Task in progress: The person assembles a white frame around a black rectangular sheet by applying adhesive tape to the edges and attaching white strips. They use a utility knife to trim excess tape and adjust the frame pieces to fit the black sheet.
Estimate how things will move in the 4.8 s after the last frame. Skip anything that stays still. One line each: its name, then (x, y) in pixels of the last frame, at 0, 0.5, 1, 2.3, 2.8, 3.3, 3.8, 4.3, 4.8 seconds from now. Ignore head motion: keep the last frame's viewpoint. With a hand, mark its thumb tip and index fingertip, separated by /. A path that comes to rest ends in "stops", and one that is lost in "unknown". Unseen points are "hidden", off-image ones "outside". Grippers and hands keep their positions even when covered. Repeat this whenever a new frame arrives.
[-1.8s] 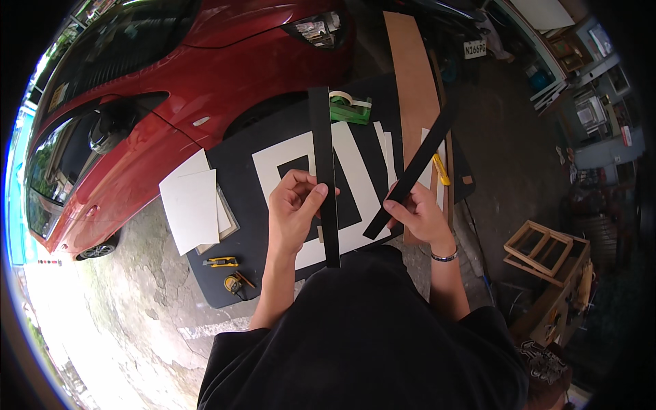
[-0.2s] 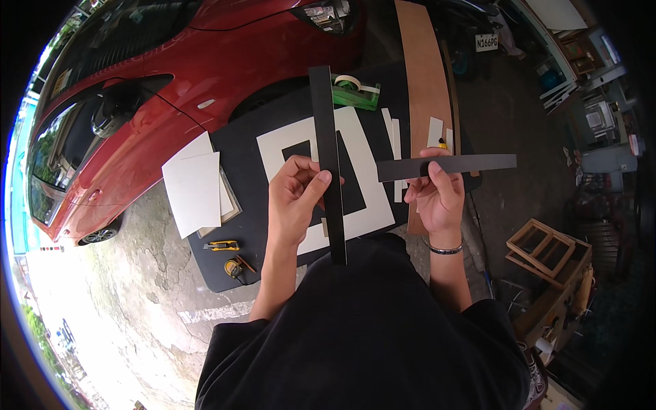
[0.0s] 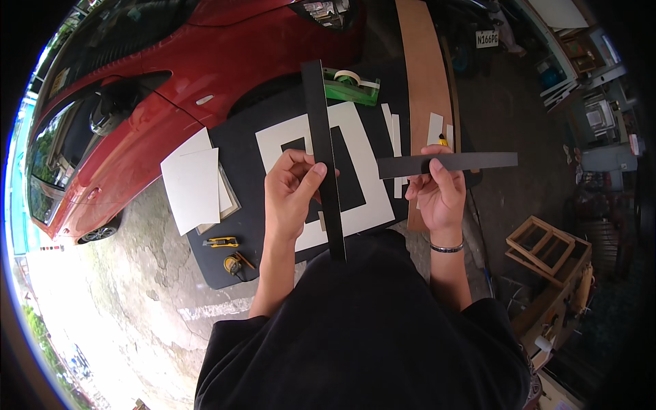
black strip with tape tabs: (324, 160) (320, 160) (347, 175) (360, 179) (289, 187) (275, 217) (303, 203) stops
plain black strip: (449, 162) (448, 164) (468, 154) (477, 153) (411, 140) (344, 171) (340, 163) (342, 165) (347, 179)
left hand: (320, 163)/(317, 163) (317, 163)/(314, 163) (334, 194)/(326, 189) (342, 208)/(332, 201) (288, 183)/(285, 183) (271, 214)/(270, 214) (301, 203)/(297, 202) (334, 187)/(327, 176) (343, 186)/(340, 182)
right hand: (437, 161)/(425, 149) (433, 161)/(422, 150) (453, 140)/(446, 123) (451, 134)/(445, 112) (376, 151)/(372, 157) (330, 184)/(335, 193) (401, 219)/(402, 224) (425, 192)/(428, 192) (366, 174)/(359, 160)

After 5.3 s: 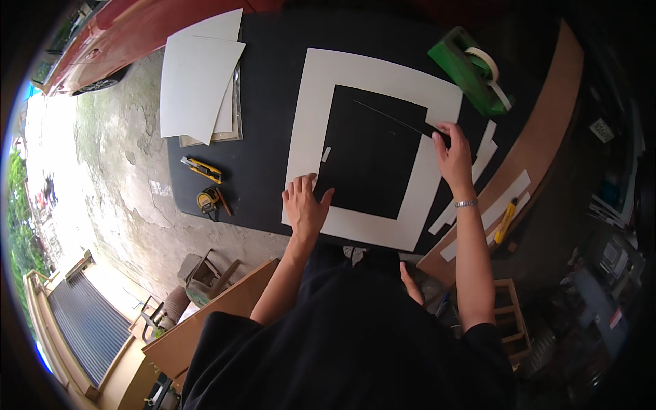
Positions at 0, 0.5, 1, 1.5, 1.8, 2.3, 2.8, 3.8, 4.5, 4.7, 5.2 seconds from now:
plain black strip: (401, 115) (383, 100) (383, 98) (391, 101) (392, 101) (390, 95) stops
left hand: (329, 188)/(314, 175) (346, 122)/(342, 95) (348, 120)/(345, 93) (343, 119)/(341, 93) stops
right hand: (436, 132)/(441, 128) (418, 106)/(426, 106) (416, 104)/(425, 103) (433, 112)/(437, 109) (434, 111)/(437, 107) (431, 105)/(435, 101) (438, 111)/(440, 105) stops

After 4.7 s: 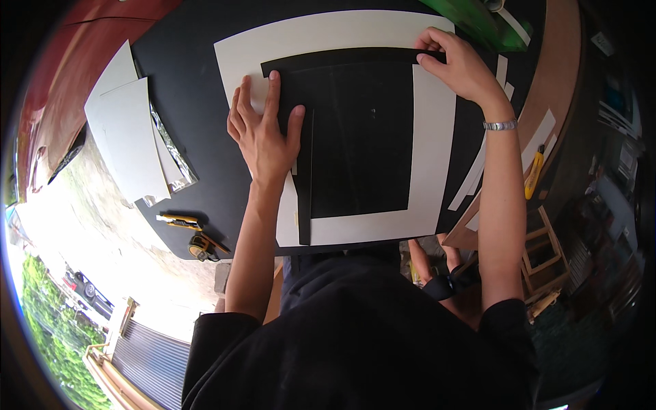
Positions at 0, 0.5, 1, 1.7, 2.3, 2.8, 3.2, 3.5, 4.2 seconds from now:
plain black strip: (354, 55) (355, 55) (352, 53) (317, 64) (308, 56) (313, 55) (316, 54) (319, 52) (313, 46)
left hand: (297, 107)/(279, 75) (302, 106)/(280, 74) (304, 104)/(282, 74) (226, 87)/(207, 74) (221, 82)/(215, 74) (230, 79)/(220, 69) (245, 83)/(236, 66) (234, 82)/(231, 68) (231, 80)/(228, 65)
right hand: (420, 57)/(425, 49) (421, 57)/(425, 51) (424, 55)/(428, 50) (396, 54)/(397, 48) (399, 94)/(409, 67) (390, 87)/(396, 58) (391, 88)/(396, 59) (387, 87)/(394, 58) (408, 75)/(433, 45)

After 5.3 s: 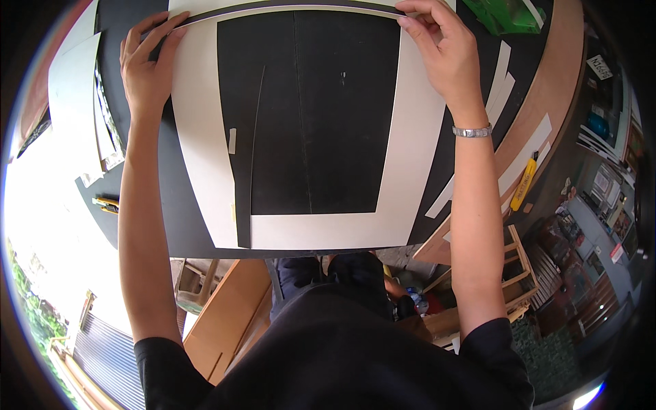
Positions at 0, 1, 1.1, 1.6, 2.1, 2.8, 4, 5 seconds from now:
black strip with tape tabs: (244, 159) (244, 159) (244, 159) (244, 159) (244, 159) (246, 146) (236, 131) (238, 128)
plain black strip: (285, 3) (279, 12) (280, 11) (279, 12) (281, 12) (271, 10) (230, 20) (224, 22)
left hand: (181, 31)/(183, 15) (192, 38)/(191, 18) (192, 38)/(191, 18) (196, 38)/(194, 18) (200, 37)/(195, 17) stops
right hand: (405, 19)/(408, 9) (391, 31)/(396, 9) (391, 29)/(394, 9) (395, 29)/(398, 8) (277, 135)/(290, 68) (272, 50)/(278, 35) (248, 18)/(261, 4) (240, 18)/(258, 4)

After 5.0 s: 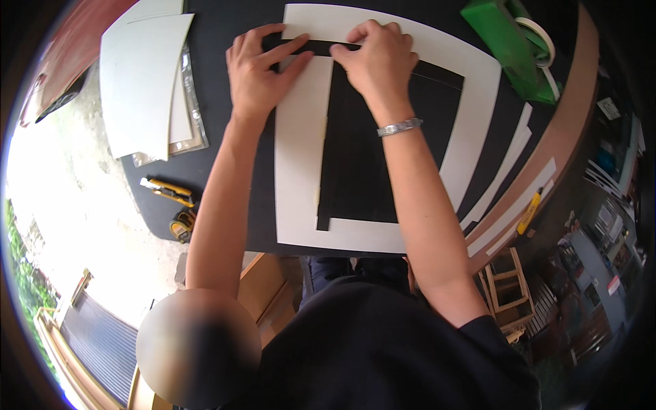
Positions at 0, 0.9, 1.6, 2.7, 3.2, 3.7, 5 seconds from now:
plain black strip: (326, 48) (329, 52) (343, 52) (508, 245) (475, 221) (480, 212) (465, 210)
yellow utility knife: (530, 211) (530, 211) (530, 211) (530, 211) (528, 196) (514, 255) (482, 239)
left hand: (306, 54)/(305, 37) (308, 58)/(307, 41) (308, 54)/(304, 37) (505, 251)/(515, 219) (483, 220)/(484, 215) (481, 222)/(490, 216) (463, 241)/(484, 223)
right hand: (338, 48)/(355, 40) (342, 54)/(357, 47) (339, 52)/(351, 42) (506, 252)/(510, 249) (523, 204)/(534, 202) (509, 263)/(512, 249) (478, 241)/(495, 226)

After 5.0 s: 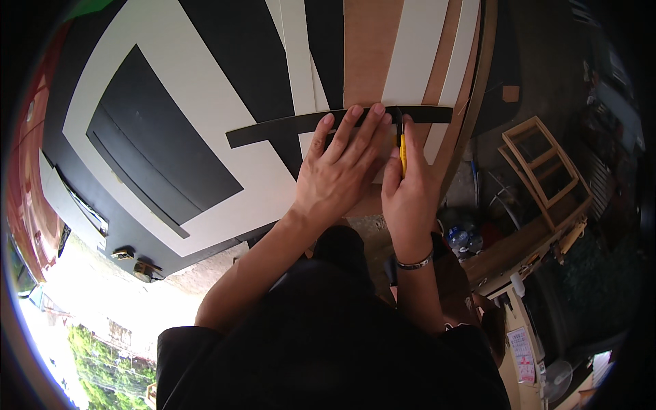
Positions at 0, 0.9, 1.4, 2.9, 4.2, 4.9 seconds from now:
plain black strip: (339, 119) (338, 117) (337, 117) (344, 148) (226, 223) (258, 251)
yellow utility knife: (402, 147) (401, 167) (403, 149) (438, 69) stops
narrow white strip with black reverse: (298, 61) (298, 61) (298, 61) (298, 61) (341, 133) (387, 163)
left hand: (376, 163)/(385, 120) (376, 157)/(387, 117) (378, 156)/(387, 117) (326, 157)/(329, 145) (177, 176)/(213, 162) (236, 215)/(277, 160)
right hand: (394, 153)/(408, 115) (397, 171)/(407, 137) (398, 150)/(408, 117) (464, 42)/(455, 36) (470, 80)/(426, 57) (500, 89)/(473, 91)

